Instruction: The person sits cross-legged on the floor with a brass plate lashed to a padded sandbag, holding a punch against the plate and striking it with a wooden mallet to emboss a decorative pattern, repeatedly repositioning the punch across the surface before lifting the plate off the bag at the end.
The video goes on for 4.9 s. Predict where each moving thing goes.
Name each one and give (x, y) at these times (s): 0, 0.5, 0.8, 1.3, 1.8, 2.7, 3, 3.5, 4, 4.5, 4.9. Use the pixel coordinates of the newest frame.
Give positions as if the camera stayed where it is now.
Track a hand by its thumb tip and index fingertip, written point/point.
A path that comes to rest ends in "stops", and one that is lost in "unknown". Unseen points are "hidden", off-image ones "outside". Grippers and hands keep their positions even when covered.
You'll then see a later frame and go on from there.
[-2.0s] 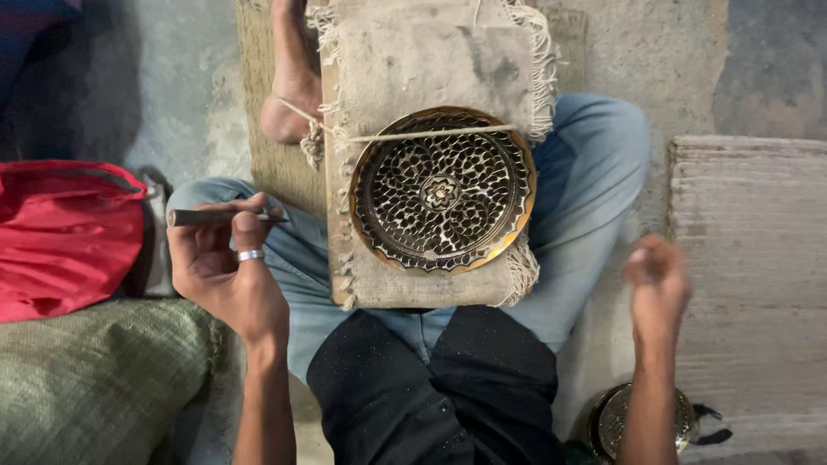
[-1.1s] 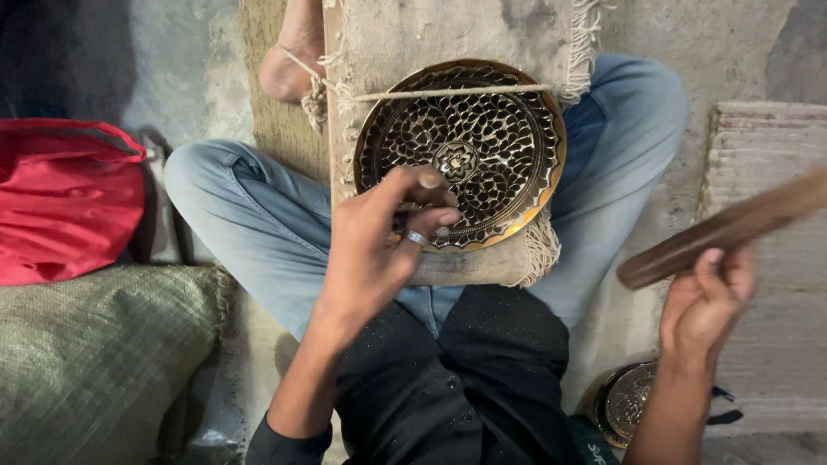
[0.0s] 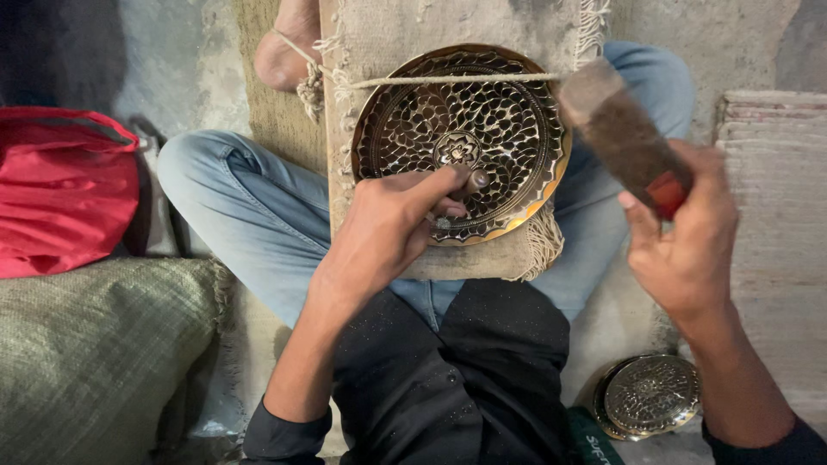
metal punch: (468, 185) (465, 181) (465, 182) (462, 176) (459, 177) (463, 174) (458, 171) (467, 175) stops
wooden mallet stick: (629, 139) (737, 160) (624, 162) (650, 143) (568, 158) (592, 152) (565, 168) (644, 137) (624, 147) (575, 170) (693, 115)
left hand: (417, 223)/(461, 182) (415, 221)/(460, 175) (415, 221)/(460, 172) (420, 212)/(462, 169) (418, 211)/(461, 169) (415, 211)/(459, 169) (415, 212)/(459, 166) (415, 216)/(457, 168) (413, 214)/(461, 163) stops
right hand: (632, 198)/(650, 148) (626, 212)/(665, 176) (629, 186)/(677, 134) (625, 203)/(671, 171) (626, 180)/(647, 129) (614, 194)/(646, 141) (626, 188)/(644, 143) (624, 200)/(625, 149) (608, 190)/(642, 154) (614, 188)/(638, 150) (622, 180)/(683, 132)

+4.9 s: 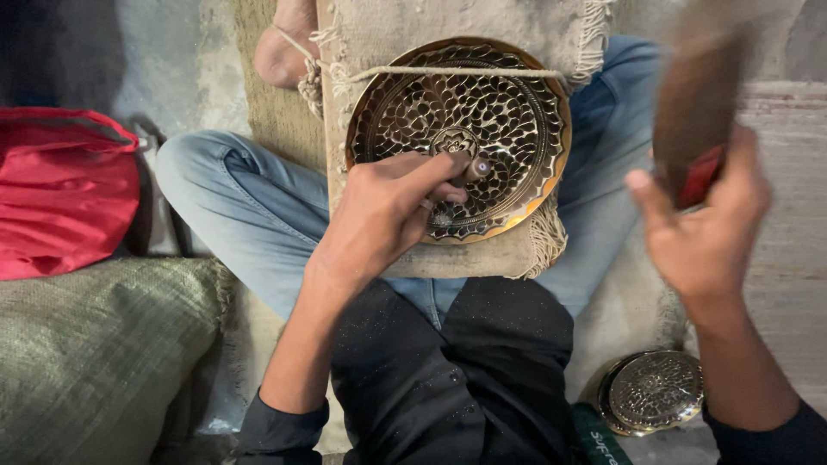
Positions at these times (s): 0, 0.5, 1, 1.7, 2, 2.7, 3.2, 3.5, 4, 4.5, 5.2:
metal punch: (470, 173) (430, 184) (486, 167) (491, 169) (492, 170) (492, 173) (492, 175) (495, 176) (466, 170) (488, 175) (499, 170)
wooden mallet stick: (700, 106) (693, 137) (708, 234) (677, 135) (650, 145) (646, 150) (598, 170) (694, 158) (745, 155) (683, 151) (730, 136)
left hand: (414, 205)/(462, 157) (422, 193)/(452, 163) (438, 194)/(483, 156) (435, 200)/(476, 159) (431, 203)/(475, 165) (430, 202)/(480, 164) (432, 201)/(472, 170) (431, 198)/(477, 168) (446, 188)/(472, 158) (434, 195)/(478, 161) (439, 196)/(479, 162)
right hand: (627, 174)/(690, 124) (632, 190)/(694, 150) (591, 235)/(618, 204) (658, 180)/(665, 132) (629, 179)/(679, 138) (630, 180)/(675, 141) (629, 175)/(665, 152) (644, 184)/(660, 154) (653, 193)/(707, 149) (683, 174)/(717, 132) (631, 149)/(681, 102)

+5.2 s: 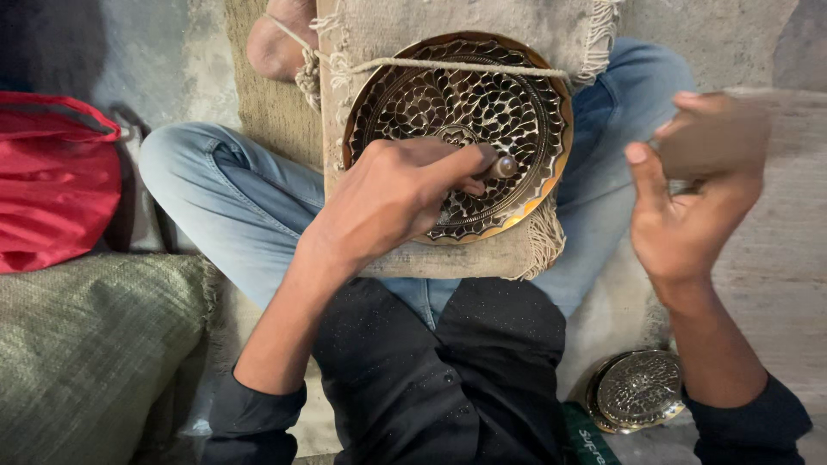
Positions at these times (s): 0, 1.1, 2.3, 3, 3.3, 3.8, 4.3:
metal punch: (495, 169) (490, 168) (500, 172) (429, 124) (483, 151) stops
wooden mallet stick: (724, 139) (596, 154) (748, 150) (723, 219) (709, 199) (722, 88) (616, 119)
left hand: (433, 194)/(475, 160) (434, 191)/(475, 164) (435, 187)/(490, 151) (468, 163)/(461, 113) (432, 173)/(481, 133) (425, 180)/(473, 129) (425, 180)/(471, 131)
right hand: (625, 150)/(677, 105) (636, 156)/(659, 135) (641, 162)/(673, 140) (632, 202)/(676, 183) (600, 203)/(615, 192) (677, 138)/(700, 140) (676, 126)/(685, 126)

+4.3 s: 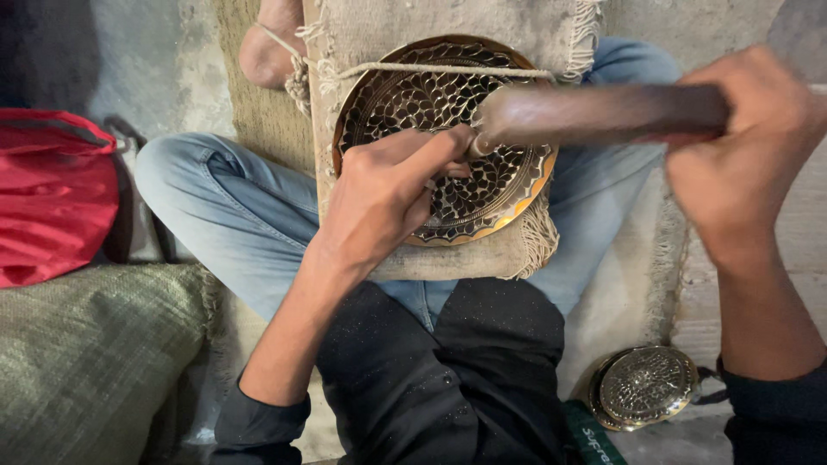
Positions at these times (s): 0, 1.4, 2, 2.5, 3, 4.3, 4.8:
patterned brass plate: (447, 139) (447, 139) (447, 139) (447, 139) (447, 139) (545, 206) (583, 97)
metal punch: (474, 149) (476, 150) (114, 128) (124, 188) (186, 200) (152, 101) (227, 137)
wooden mallet stick: (607, 115) (660, 109) (754, 120) (614, 243) hidden hidden hidden
knotted white rope: (393, 66) (393, 66) (393, 66) (393, 66) (393, 66) (348, 68) (405, 90)
left hand: (419, 183)/(462, 132) (420, 182)/(468, 132) (184, 120)/(103, 102) (128, 184)/(120, 180) (204, 192)/(185, 192) (188, 82)/(198, 95) (279, 119)/(253, 91)
right hand: (667, 120)/(676, 120) (679, 128)/(688, 128) (651, 159)/(693, 134) (595, 222)/(600, 211) (617, 203)/(630, 188) (648, 184)/(638, 162) unknown

